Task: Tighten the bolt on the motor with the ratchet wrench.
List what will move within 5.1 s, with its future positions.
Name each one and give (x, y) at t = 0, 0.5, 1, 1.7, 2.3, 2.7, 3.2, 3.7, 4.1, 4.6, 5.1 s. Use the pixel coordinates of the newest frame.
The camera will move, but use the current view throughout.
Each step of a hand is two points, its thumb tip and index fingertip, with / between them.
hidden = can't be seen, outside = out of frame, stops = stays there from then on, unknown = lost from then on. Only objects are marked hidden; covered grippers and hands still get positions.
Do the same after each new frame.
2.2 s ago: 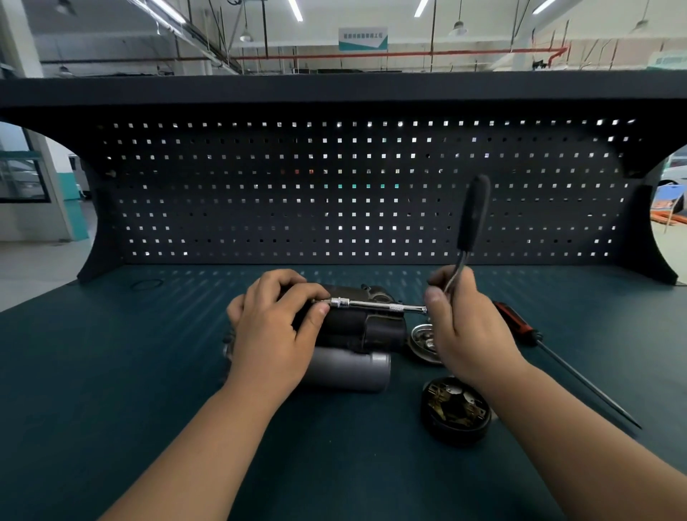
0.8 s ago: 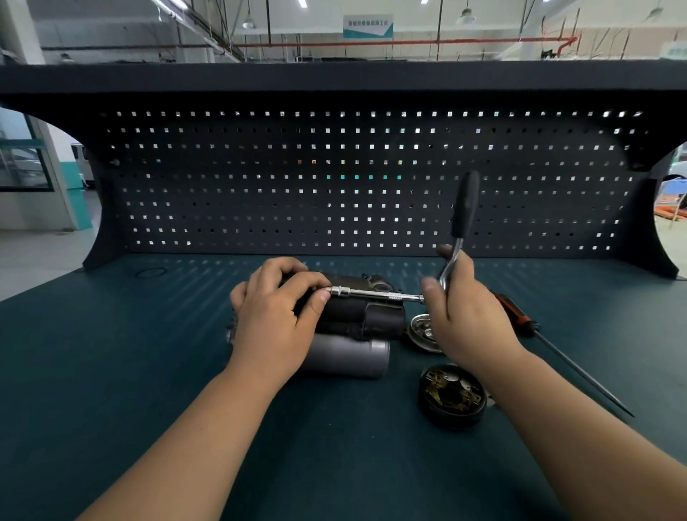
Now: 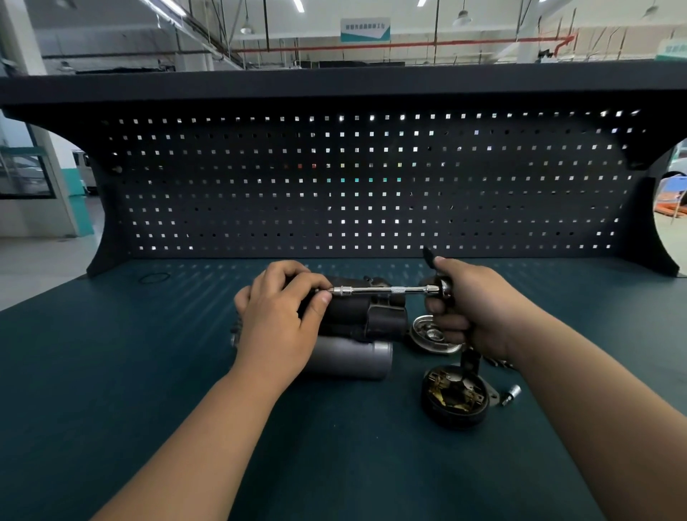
black-handled ratchet wrench with extension: (442, 286) (450, 275) (442, 282) (447, 268) (445, 289) (439, 294) (453, 282) (438, 292) (434, 297) (452, 284) (433, 303)
left hand: (324, 292)/(329, 286) (324, 294)/(328, 285) (323, 294)/(327, 281) (320, 293)/(325, 284) (340, 312)/(318, 269) (320, 297)/(327, 284) (322, 294)/(327, 287) (327, 300)/(328, 281) (323, 294)/(328, 286) (323, 294)/(328, 286) (327, 298)/(327, 286)
right hand: (431, 260)/(428, 283) (428, 294)/(416, 282) (425, 268)/(422, 283) (425, 288)/(418, 285) (429, 271)/(420, 292) (428, 271)/(430, 299) (434, 299)/(414, 281) (430, 262)/(418, 291) (423, 271)/(427, 297) (426, 289)/(432, 284) (422, 275)/(421, 300)

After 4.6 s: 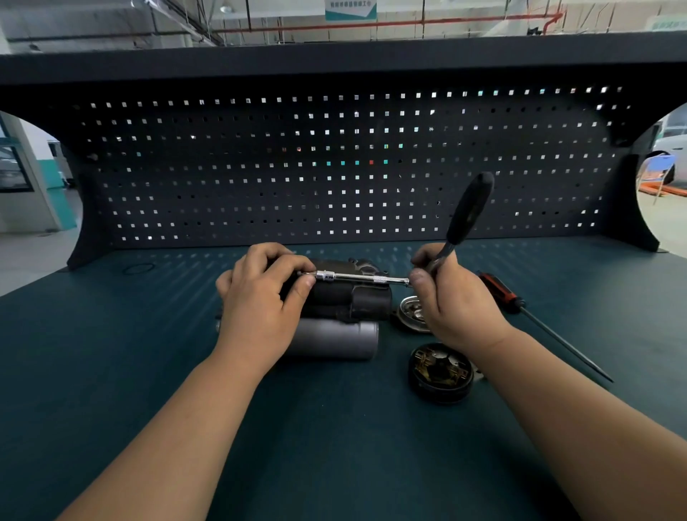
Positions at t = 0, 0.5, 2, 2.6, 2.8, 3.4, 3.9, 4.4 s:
black-handled ratchet wrench with extension: (436, 262) (418, 282) (418, 264) (416, 281) (435, 255) (414, 292) (427, 233) (431, 250)
right hand: (410, 268)/(416, 263) (406, 254)/(406, 280) (397, 244)/(405, 264) (407, 249)/(400, 280) (408, 259)/(408, 260) (397, 268)/(402, 292) (412, 239)/(399, 249) (410, 258)/(403, 261)

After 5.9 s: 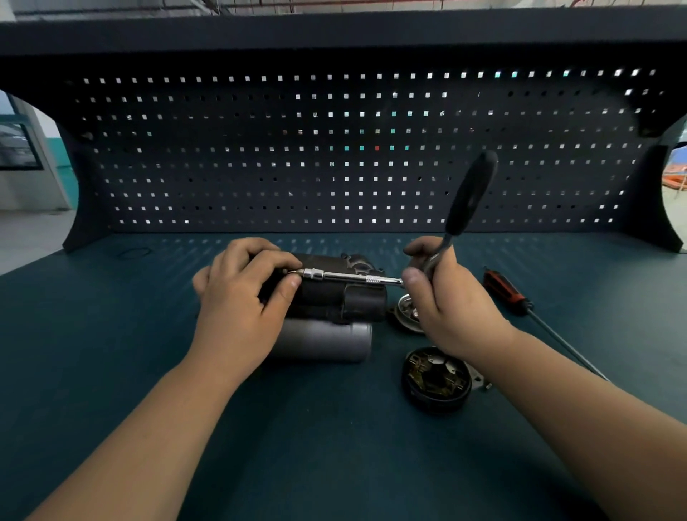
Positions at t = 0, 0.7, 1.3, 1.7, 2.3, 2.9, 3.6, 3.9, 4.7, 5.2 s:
black-handled ratchet wrench with extension: (433, 261) (415, 282) (434, 254) (417, 286) (433, 262) (422, 272) (433, 259) (419, 278) (433, 254) (423, 270)
right hand: (403, 268)/(405, 255) (400, 250)/(390, 281) (400, 264)/(401, 250) (399, 257)/(408, 282) (402, 281)/(405, 251) (404, 243)/(403, 266) (399, 277)/(399, 246) (402, 247)/(398, 278) (408, 280)/(394, 263) (408, 248)/(412, 272)

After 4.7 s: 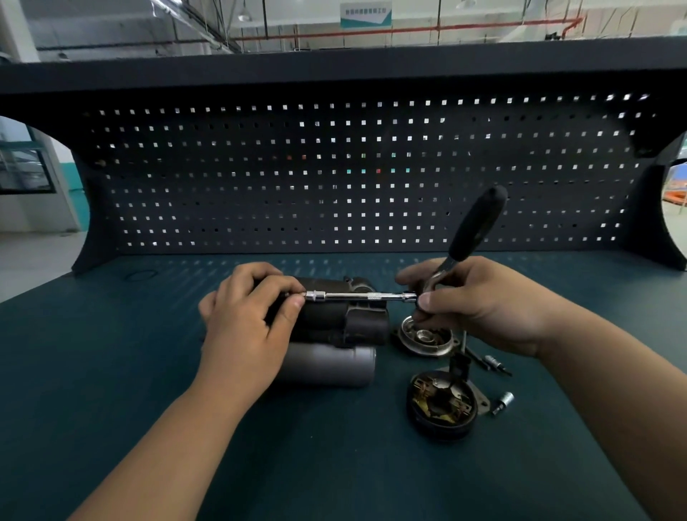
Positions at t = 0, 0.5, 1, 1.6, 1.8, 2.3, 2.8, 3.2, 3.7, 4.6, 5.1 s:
black-handled ratchet wrench with extension: (435, 278) (425, 293) (431, 271) (425, 300) (424, 301) (426, 268) (428, 271) (422, 306) (432, 274) (419, 306) (437, 287)
left hand: (297, 297)/(303, 289) (296, 299)/(301, 288) (297, 297)/(300, 288) (300, 307)/(290, 271) (298, 301)/(299, 284) (298, 300)/(300, 290) (299, 300)/(299, 286) (296, 301)/(299, 290) (296, 299)/(300, 288) (298, 300)/(302, 289) (295, 301)/(300, 284)
right hand: (411, 304)/(396, 287) (409, 272)/(414, 296) (410, 295)/(401, 288) (405, 281)/(409, 305) (406, 278)/(415, 306) (408, 288)/(399, 281) (405, 292)/(404, 289) (405, 278)/(406, 312) (413, 287)/(418, 273) (409, 274)/(413, 312) (410, 293)/(411, 280)

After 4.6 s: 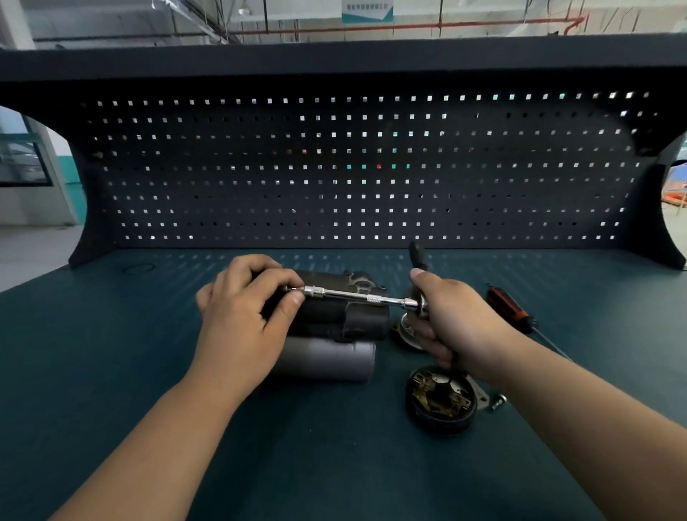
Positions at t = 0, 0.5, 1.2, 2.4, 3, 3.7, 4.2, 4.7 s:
black-handled ratchet wrench with extension: (420, 301) (438, 281) (418, 303) (434, 269) (416, 314) (437, 282) (414, 305) (438, 289)
left hand: (298, 293)/(302, 282) (295, 294)/(300, 277) (300, 293)/(304, 284) (306, 295)/(302, 279) (305, 298)/(302, 281) (310, 298)/(289, 257) (309, 298)/(298, 277) (310, 295)/(301, 284)
right hand: (410, 269)/(414, 307) (411, 287)/(412, 275) (408, 274)/(406, 308) (408, 269)/(407, 273) (397, 285)/(403, 320) (402, 291)/(405, 264) (394, 277)/(399, 307) (402, 300)/(412, 264)

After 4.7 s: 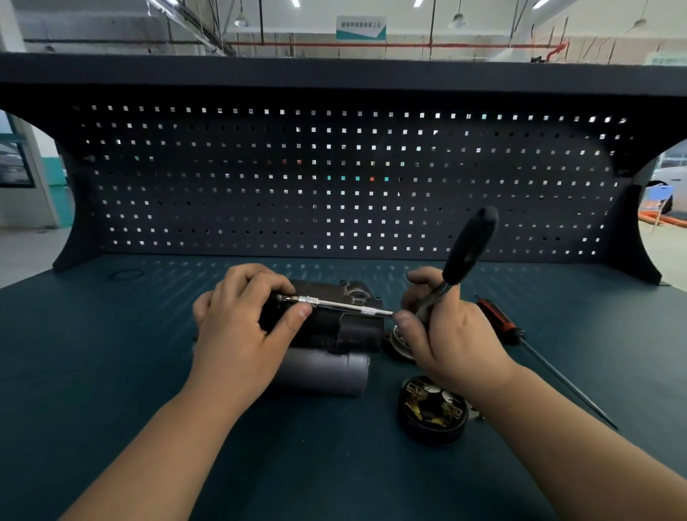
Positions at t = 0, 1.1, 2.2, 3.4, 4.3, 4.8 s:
black-handled ratchet wrench with extension: (432, 299) (427, 284) (414, 306) (428, 280) (558, 378) (539, 403)
left hand: (306, 303)/(298, 292) (303, 306)/(298, 289) (314, 313)/(288, 273) (311, 315)/(288, 285) (300, 354)/(263, 272) (240, 326)/(218, 300)
right hand: (397, 310)/(406, 275) (401, 290)/(399, 281) (395, 270)/(390, 305) (397, 271)/(394, 309) (543, 350)/(539, 369) (548, 375)/(568, 433)

